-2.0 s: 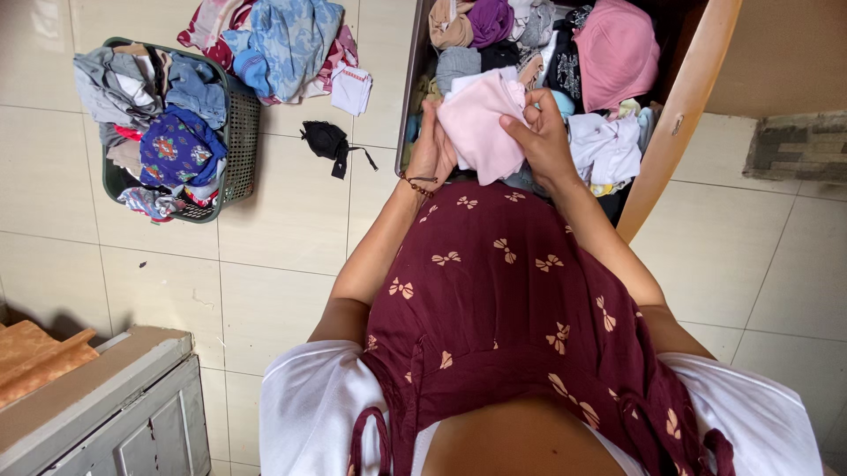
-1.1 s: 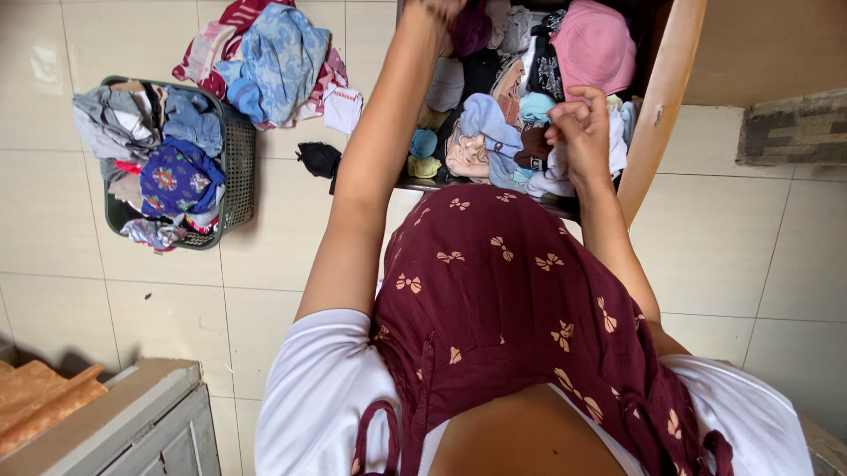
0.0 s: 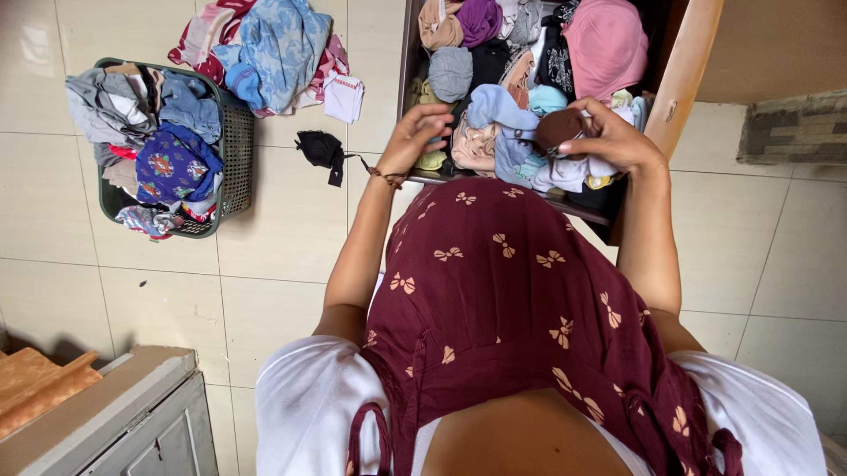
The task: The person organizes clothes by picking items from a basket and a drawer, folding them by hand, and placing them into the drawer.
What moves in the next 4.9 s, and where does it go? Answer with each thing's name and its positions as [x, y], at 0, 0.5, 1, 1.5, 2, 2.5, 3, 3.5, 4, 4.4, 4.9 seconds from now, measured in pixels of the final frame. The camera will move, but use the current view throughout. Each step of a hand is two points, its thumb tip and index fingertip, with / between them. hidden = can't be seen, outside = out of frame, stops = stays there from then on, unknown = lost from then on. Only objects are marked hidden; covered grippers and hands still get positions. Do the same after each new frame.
brown rolled socks: [560, 130] [475, 112] [447, 134] hidden hidden hidden hidden hidden hidden hidden hidden
light blue socks: [503, 116] [503, 116] [468, 112] [511, 127] [503, 146] [487, 108] [545, 94] [470, 128] [478, 130] [477, 119] [476, 117]
left hand: [439, 124]/[443, 111] [376, 113]/[378, 99] [450, 161]/[459, 136] [462, 167]/[457, 146] [466, 180]/[461, 166] [495, 109]/[478, 78] [479, 131]/[498, 105] [504, 147]/[509, 115] [475, 113]/[491, 148] [480, 109]/[500, 122] [479, 114]/[502, 122]
right hand: [562, 150]/[562, 115] [484, 108]/[480, 96] [504, 109]/[500, 92] [548, 125]/[545, 114] [510, 156]/[512, 136] [523, 110]/[527, 105] [572, 83]/[592, 57] [500, 116]/[498, 99] [527, 127]/[497, 107] [515, 108]/[524, 101] [515, 142]/[502, 106]

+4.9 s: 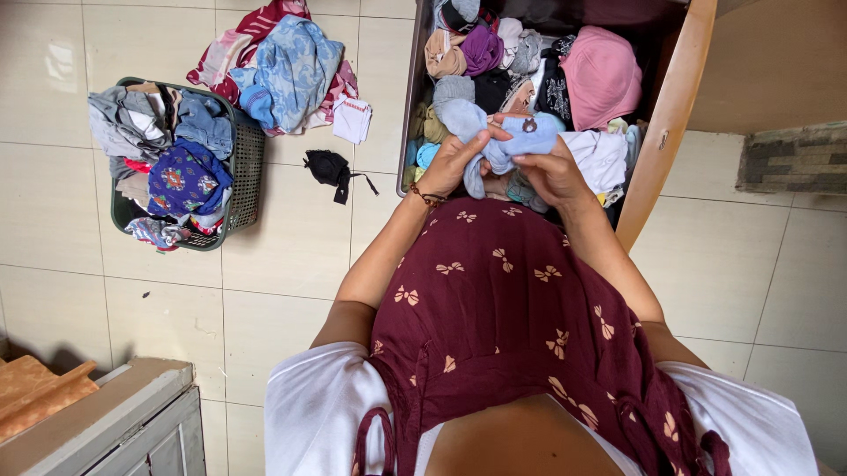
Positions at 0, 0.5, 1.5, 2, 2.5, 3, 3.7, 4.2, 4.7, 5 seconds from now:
light blue socks: [500, 140] [497, 163] [501, 168] [500, 159] [487, 149] [482, 142] [466, 151] [467, 155] [474, 161] [491, 156]
left hand: [485, 133]/[507, 141] [487, 138]/[499, 159] [497, 165]/[515, 151] [501, 172]/[509, 131] [489, 143]/[488, 132] [489, 147]/[474, 126] [478, 151]/[461, 139] [472, 149]/[460, 143] [484, 164]/[473, 153] [490, 170]/[482, 159]
right hand: [520, 160]/[508, 125] [556, 116]/[549, 120] [504, 173]/[496, 163] [502, 148]/[506, 139] [518, 132]/[522, 127] [503, 146]/[503, 139] [477, 157]/[479, 139] [471, 167]/[471, 158] [492, 143]/[486, 157] [519, 124]/[516, 140]

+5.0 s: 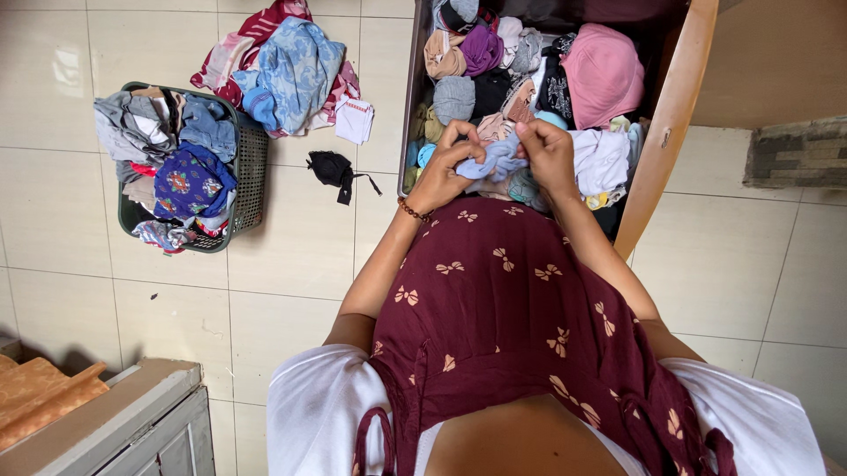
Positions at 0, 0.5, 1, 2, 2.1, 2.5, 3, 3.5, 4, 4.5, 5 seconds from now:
light blue socks: [491, 159] [546, 31] [539, 46] stops
peach bra: [494, 131] [494, 131] [491, 151] [551, 156] [547, 158] [489, 158] [512, 169] [505, 147] [467, 118] [434, 103] [505, 169]
left hand: [490, 172]/[482, 162] [459, 146]/[455, 126] [451, 143]/[453, 131] [491, 130]/[504, 99] [497, 140]/[501, 100] [483, 161]/[483, 82] [473, 185]/[479, 150] [452, 121]/[488, 105] [391, 93]/[440, 68] [373, 87]/[419, 57] [485, 146]/[509, 136]
right hand: [519, 126]/[516, 142] [585, 37]/[581, 36] [487, 182]/[498, 135] [612, 136]/[607, 122] [608, 149]/[607, 138] [557, 175]/[560, 147] [550, 143]/[548, 143] [563, 119]/[540, 86] [578, 134]/[577, 98] [496, 177]/[476, 183] [505, 118]/[477, 118]

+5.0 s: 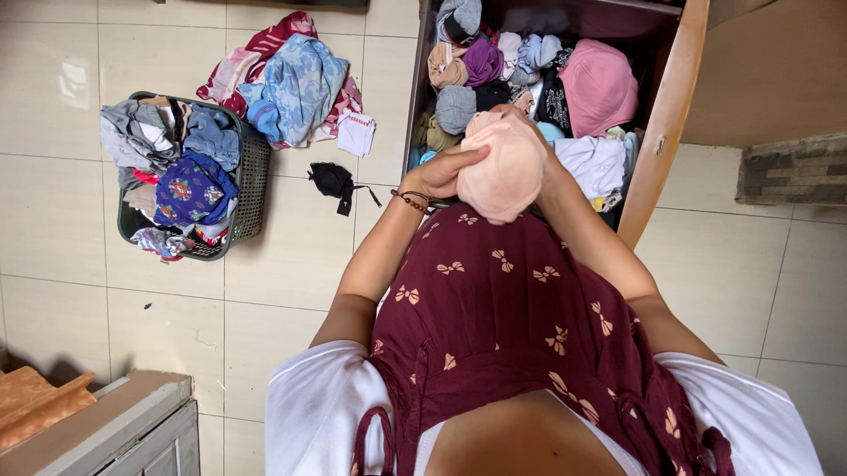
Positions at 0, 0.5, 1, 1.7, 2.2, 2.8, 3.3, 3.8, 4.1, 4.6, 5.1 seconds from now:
peach bra: [503, 164] [494, 148] [596, 89] [598, 81] [603, 79] stops
light gray underwear: [513, 183] [513, 183] [513, 183] [513, 183] [507, 176] [534, 184] [530, 150] [527, 143] [531, 109] [492, 147] [485, 149]
left hand: [484, 148]/[507, 140] [475, 114]/[477, 111] [458, 120]/[464, 115] [459, 142]/[464, 131] [485, 184]/[483, 167] [455, 151]/[458, 142] [405, 81]/[417, 78] [386, 79]/[404, 69] [406, 107]/[420, 104] [429, 192]/[431, 187] [498, 168]/[498, 158]
right hand: [504, 119]/[477, 119] [513, 133]/[500, 119] [633, 71]/[618, 70] [557, 108]/[596, 65] [558, 131]/[576, 83] [555, 160]/[566, 152] [590, 133]/[597, 121] [616, 117]/[632, 113] [617, 119]/[632, 115] [555, 186]/[548, 172] [550, 161]/[554, 151]

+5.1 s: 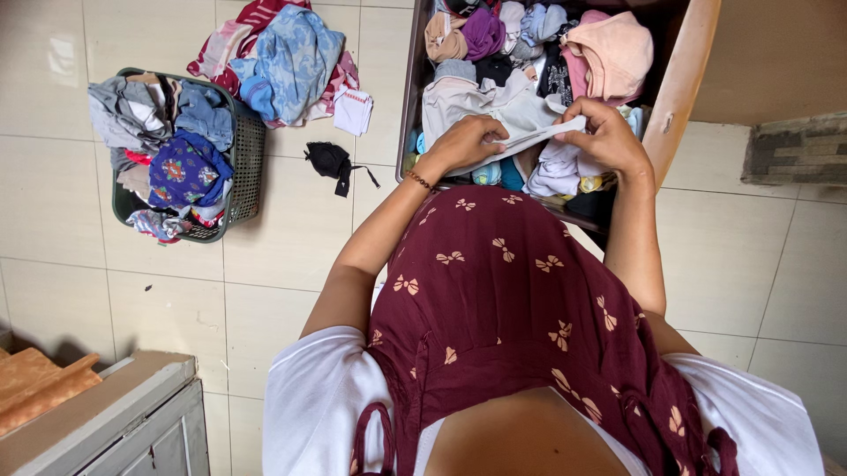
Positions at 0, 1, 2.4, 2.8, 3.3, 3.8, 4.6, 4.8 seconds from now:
light gray underwear: [495, 116] [506, 131] [613, 145] [630, 124] [607, 133] [629, 173] [615, 135] [637, 138]
left hand: [504, 145]/[503, 135] [472, 89]/[488, 83] [498, 128]/[487, 128] [548, 76]/[542, 89] [587, 138]/[580, 139] [605, 179]/[616, 137] [617, 93]/[607, 81] [617, 102]/[650, 83]
right hand: [558, 138]/[563, 126] [567, 118]/[567, 109] [733, 114]/[737, 101] [736, 113]/[719, 123] [571, 181]/[611, 158] [639, 149]/[651, 150] [603, 142]/[627, 134] [618, 174]/[658, 99]

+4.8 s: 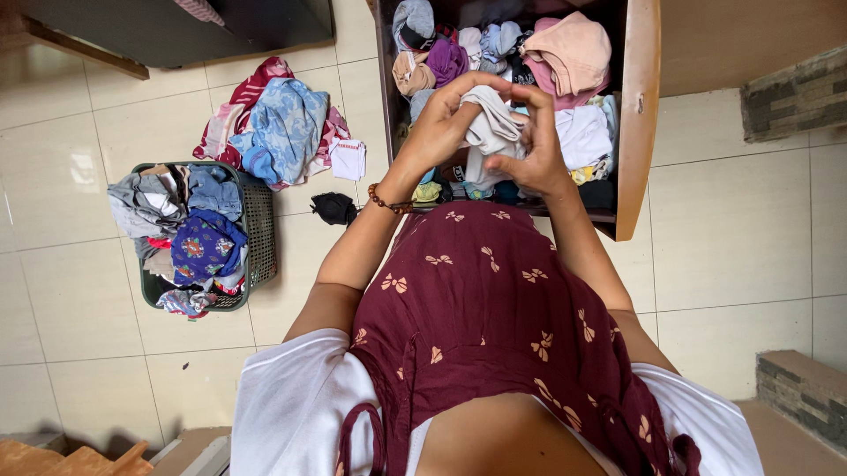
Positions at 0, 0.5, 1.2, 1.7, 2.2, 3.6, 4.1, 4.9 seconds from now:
light gray underwear: [490, 131] [466, 125] [476, 154] [483, 147] [489, 141] [480, 162] [506, 128] [527, 140]
left hand: [479, 101]/[500, 79] [443, 81]/[453, 65] [431, 128]/[470, 124] [464, 151]/[483, 123] [474, 155]/[479, 114] [480, 153]/[494, 140] [467, 135]/[476, 116] [476, 170]/[485, 156]
right hand: [492, 167]/[516, 91] [465, 179]/[466, 162] [489, 184]/[478, 141] [484, 154]/[479, 138] [489, 134]/[498, 114] [519, 165]/[482, 106] [527, 122]/[549, 73] [550, 129]/[574, 84]

